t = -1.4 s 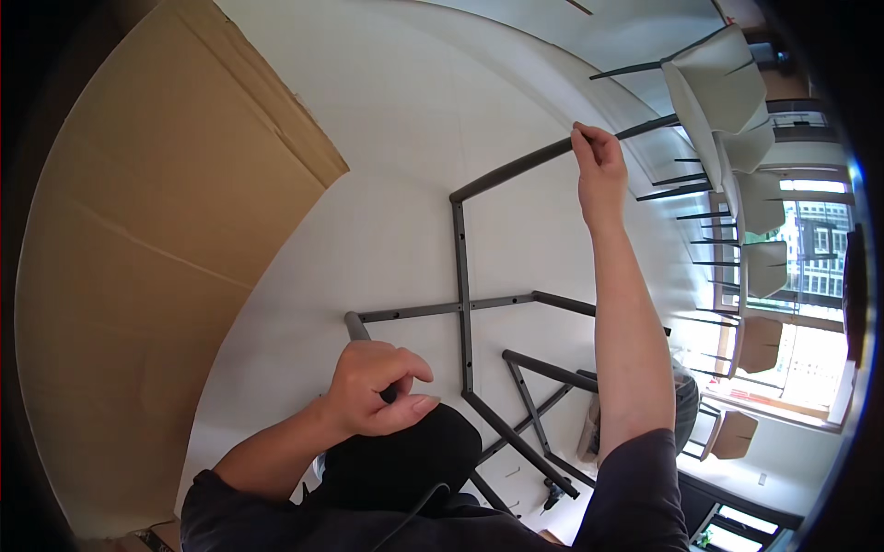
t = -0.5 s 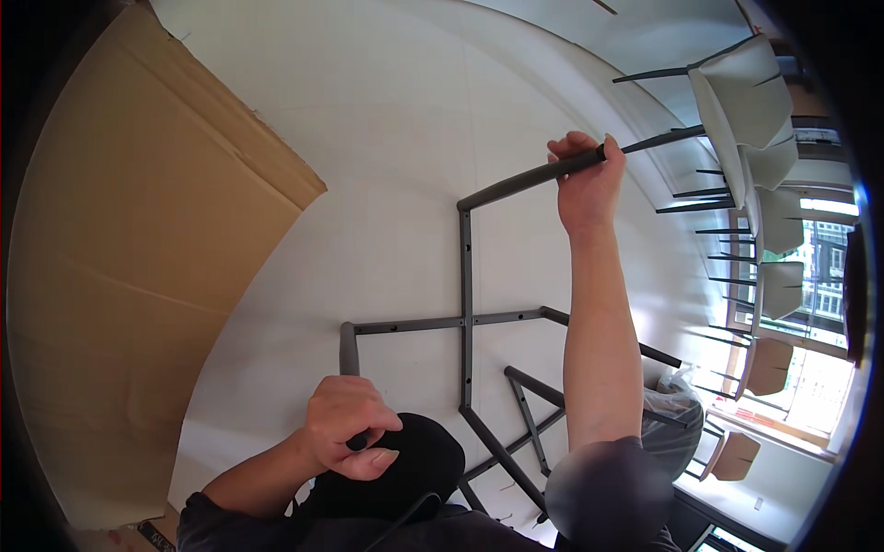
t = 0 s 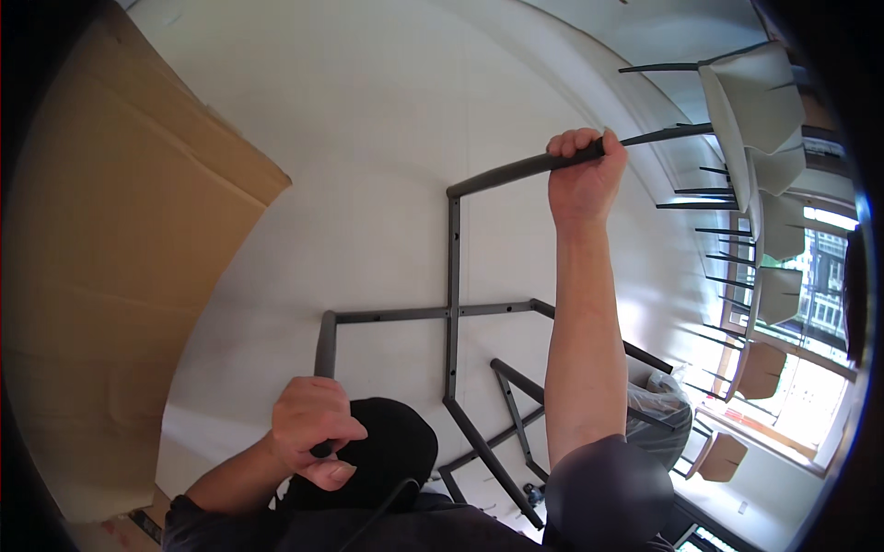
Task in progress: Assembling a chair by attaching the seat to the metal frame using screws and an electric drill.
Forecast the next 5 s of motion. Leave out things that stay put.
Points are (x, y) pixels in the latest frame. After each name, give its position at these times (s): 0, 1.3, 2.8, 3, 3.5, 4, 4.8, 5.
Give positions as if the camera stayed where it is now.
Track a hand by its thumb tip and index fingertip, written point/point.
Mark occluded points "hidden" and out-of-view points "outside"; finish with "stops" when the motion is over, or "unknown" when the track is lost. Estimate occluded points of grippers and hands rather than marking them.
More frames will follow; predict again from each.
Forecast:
dark metal cross-shaped chair leg frame: (453, 312) (452, 310) (461, 295) (457, 272) (462, 226) (562, 298) stops
dark metal cross-shaped chair leg frame: (519, 425) (519, 425) (519, 425) (520, 426) (525, 399) (540, 336) (556, 340) (556, 340)
left hand: (360, 461)/(360, 440) (359, 427)/(369, 424) (351, 128)/(335, 149) (351, 100)/(339, 123) (332, 84)/(319, 103) (293, 162)/(278, 158) (514, 521)/(519, 512) (528, 545)/(534, 539)
right hand: (608, 136)/(588, 149) (636, 26)/(621, 58) (486, 536)/(522, 527) (459, 520)/(476, 508) (473, 448)/(466, 446) (493, 359)/(488, 355) (454, 494)/(457, 493) (453, 495)/(456, 496)

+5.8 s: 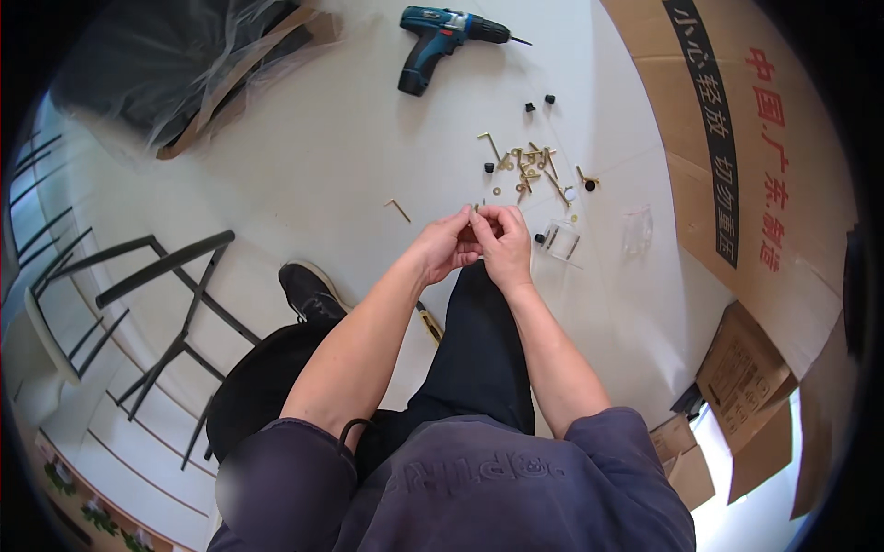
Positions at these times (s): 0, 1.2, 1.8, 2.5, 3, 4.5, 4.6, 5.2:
brass screw: (475, 211) (449, 181) (449, 188) (420, 140) (451, 162) stops
brass screw: hidden hidden hidden (511, 159) (454, 179) (447, 194) (447, 193) (418, 152)
left hand: (470, 207)/(482, 226) (451, 167)/(447, 174) (457, 178)/(458, 183) (410, 131)/(410, 137) (461, 170)/(464, 178) (453, 183)/(459, 195) (454, 181)/(461, 198) (421, 139)/(423, 144)
right hand: (476, 219)/(479, 218) (479, 196)/(481, 195) (463, 194)/(466, 189) (508, 165)/(511, 170) (487, 189)/(490, 175) (454, 199)/(457, 190) (453, 200)/(458, 191) (535, 172)/(544, 173)

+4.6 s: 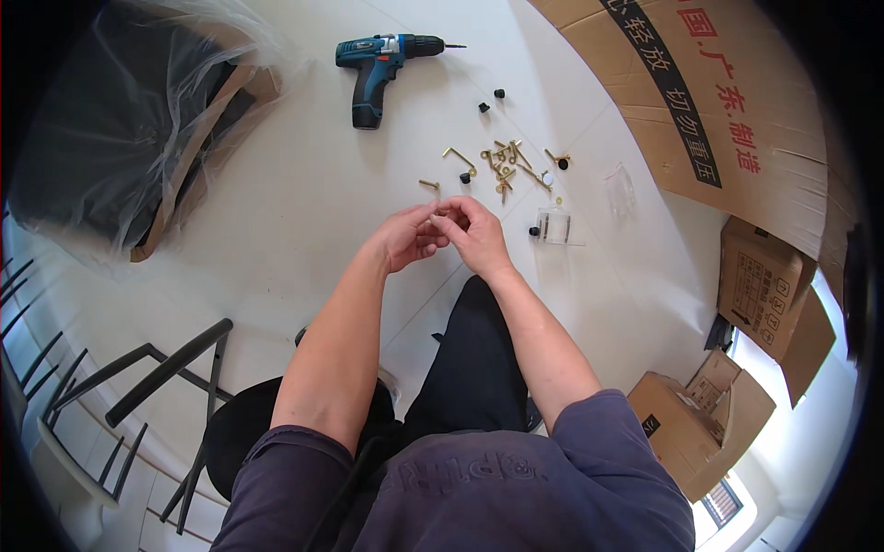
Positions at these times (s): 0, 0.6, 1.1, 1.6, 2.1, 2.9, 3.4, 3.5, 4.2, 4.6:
brass screw: (434, 215) (391, 184) (390, 148) stops
brass screw: hidden (511, 165) (450, 198) (433, 202) (428, 198) (439, 215) (442, 220) (445, 220) (376, 166) (357, 132)
black plastic foot cap: (464, 178) (464, 178) (464, 178) (464, 178) (464, 178) (464, 178) (464, 178) (464, 178) (462, 179) (440, 174)
left hand: (434, 203)/(446, 217) (388, 172)/(392, 177) (435, 200)/(440, 205) (423, 199)/(424, 206) (423, 200)/(424, 206) (434, 207)/(440, 212) (439, 212)/(445, 220) (440, 210)/(446, 218) (373, 175)/(371, 177) (371, 174)/(371, 178)
right hand: (440, 221)/(441, 211) (506, 170)/(514, 168) (459, 202)/(459, 195) (503, 193)/(508, 188) (504, 193)/(507, 187) (452, 219)/(452, 228) (450, 229)/(453, 225) (452, 226)/(454, 217) (479, 176)/(482, 172) (484, 185)/(487, 178)

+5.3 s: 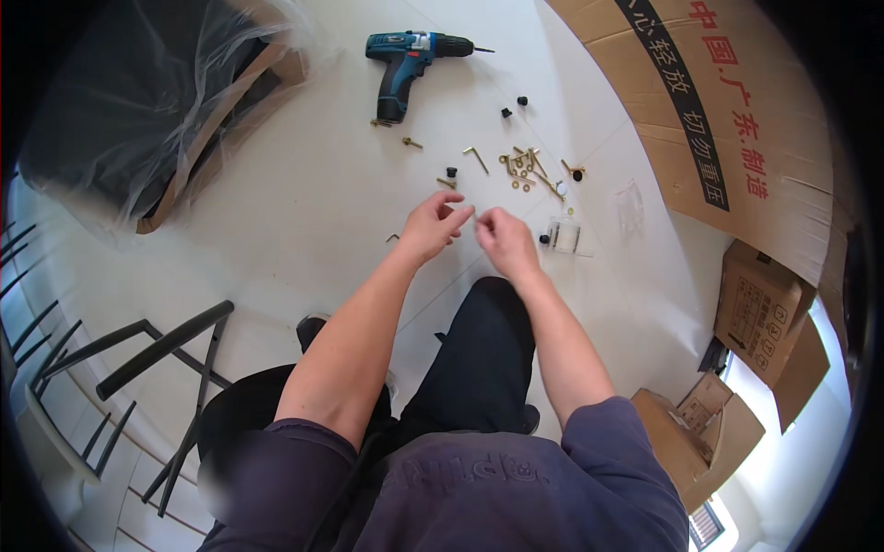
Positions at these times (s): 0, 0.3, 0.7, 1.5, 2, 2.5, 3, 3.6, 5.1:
brass screw: (475, 215) (451, 210) (452, 216) (370, 143) stops
brass screw: (497, 228) (497, 228) (497, 228) (497, 228) (495, 227) (460, 209) (459, 216) (452, 215) (369, 151)
left hand: (456, 207)/(457, 213) (448, 205)/(454, 217) (456, 212)/(462, 223) (385, 166)/(384, 168) (397, 167)/(400, 170) (458, 205)/(464, 217) (454, 206)/(457, 216) (450, 200)/(454, 208) (427, 191)/(432, 202)
right hand: (485, 227)/(490, 227) (456, 227)/(455, 225) (457, 227)/(457, 221) (525, 196)/(529, 194) (497, 227)/(500, 225) (464, 214)/(463, 208) (467, 215)/(461, 218) (466, 215)/(465, 205) (492, 183)/(495, 178)

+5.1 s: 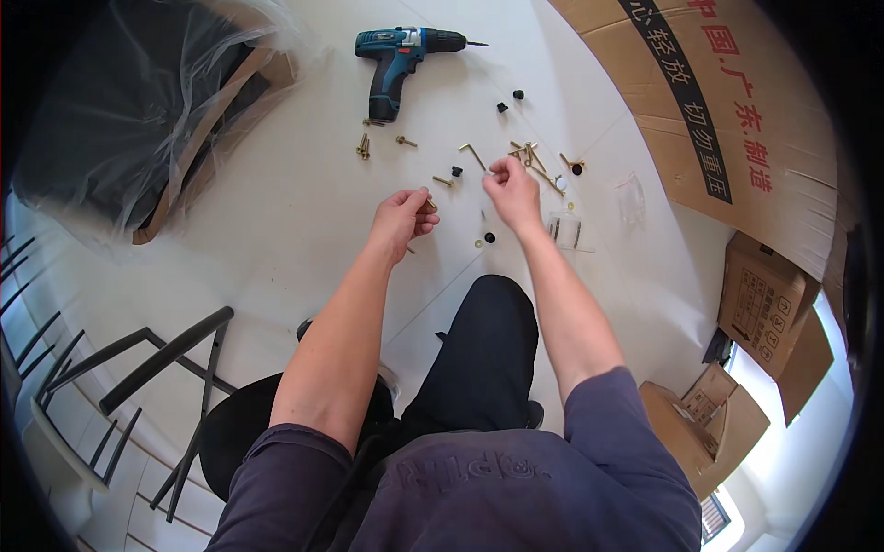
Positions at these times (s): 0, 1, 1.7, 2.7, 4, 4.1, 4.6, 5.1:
brass screw: (430, 203) (434, 207) (395, 173) (370, 140) stops
brass screw: hidden hidden hidden hidden (452, 208) (442, 206) (400, 149) (400, 149)
left hand: (423, 190)/(429, 200) (431, 202)/(435, 209) (373, 168)/(391, 177) (389, 169)/(411, 184) (448, 200)/(452, 206) (437, 192)/(439, 198) (357, 169)/(367, 175) (357, 169)/(367, 178)
right hand: (489, 179)/(493, 174) (439, 215)/(439, 211) (511, 186)/(515, 185) (520, 156)/(522, 154) (459, 217)/(459, 212) (472, 203)/(472, 196) (530, 202)/(532, 195) (528, 180)/(529, 175)

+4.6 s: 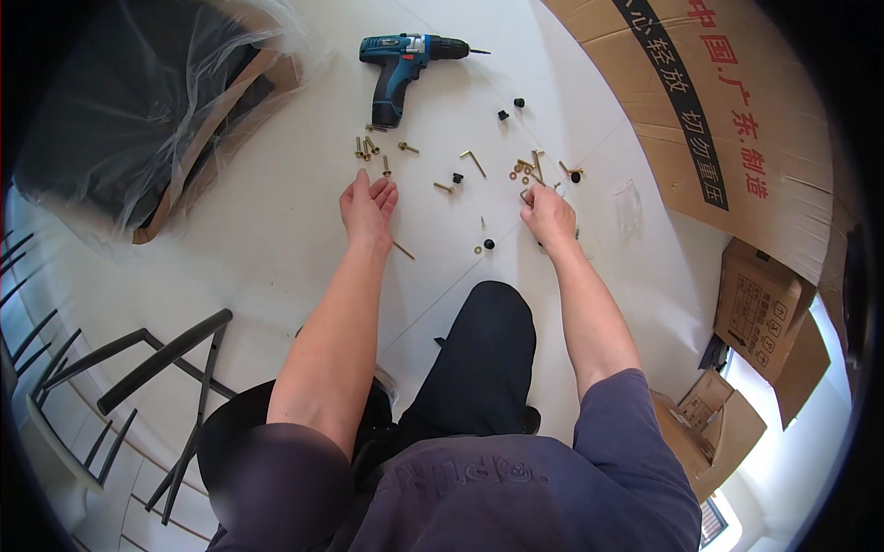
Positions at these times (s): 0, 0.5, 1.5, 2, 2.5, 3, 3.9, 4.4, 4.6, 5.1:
brass screw: hidden (529, 176) (453, 228) (446, 224) (442, 234) (437, 228) (368, 161) stops
left hand: (359, 174)/(368, 180) (358, 174)/(368, 183) (451, 220)/(453, 233) (439, 212)/(440, 221) (438, 221)/(441, 229) (439, 221)/(441, 228) (375, 205)/(381, 213) (388, 191)/(391, 199) (383, 200)/(387, 209) (423, 210)/(423, 215)
right hand: (529, 209)/(531, 202) (528, 187)/(528, 183) (455, 236)/(456, 229) (455, 228)/(453, 222) (447, 245)/(443, 236) (443, 241)/(441, 230) (637, 200)/(636, 187) (620, 204)/(631, 170) (618, 204)/(640, 175) (615, 198)/(628, 178)

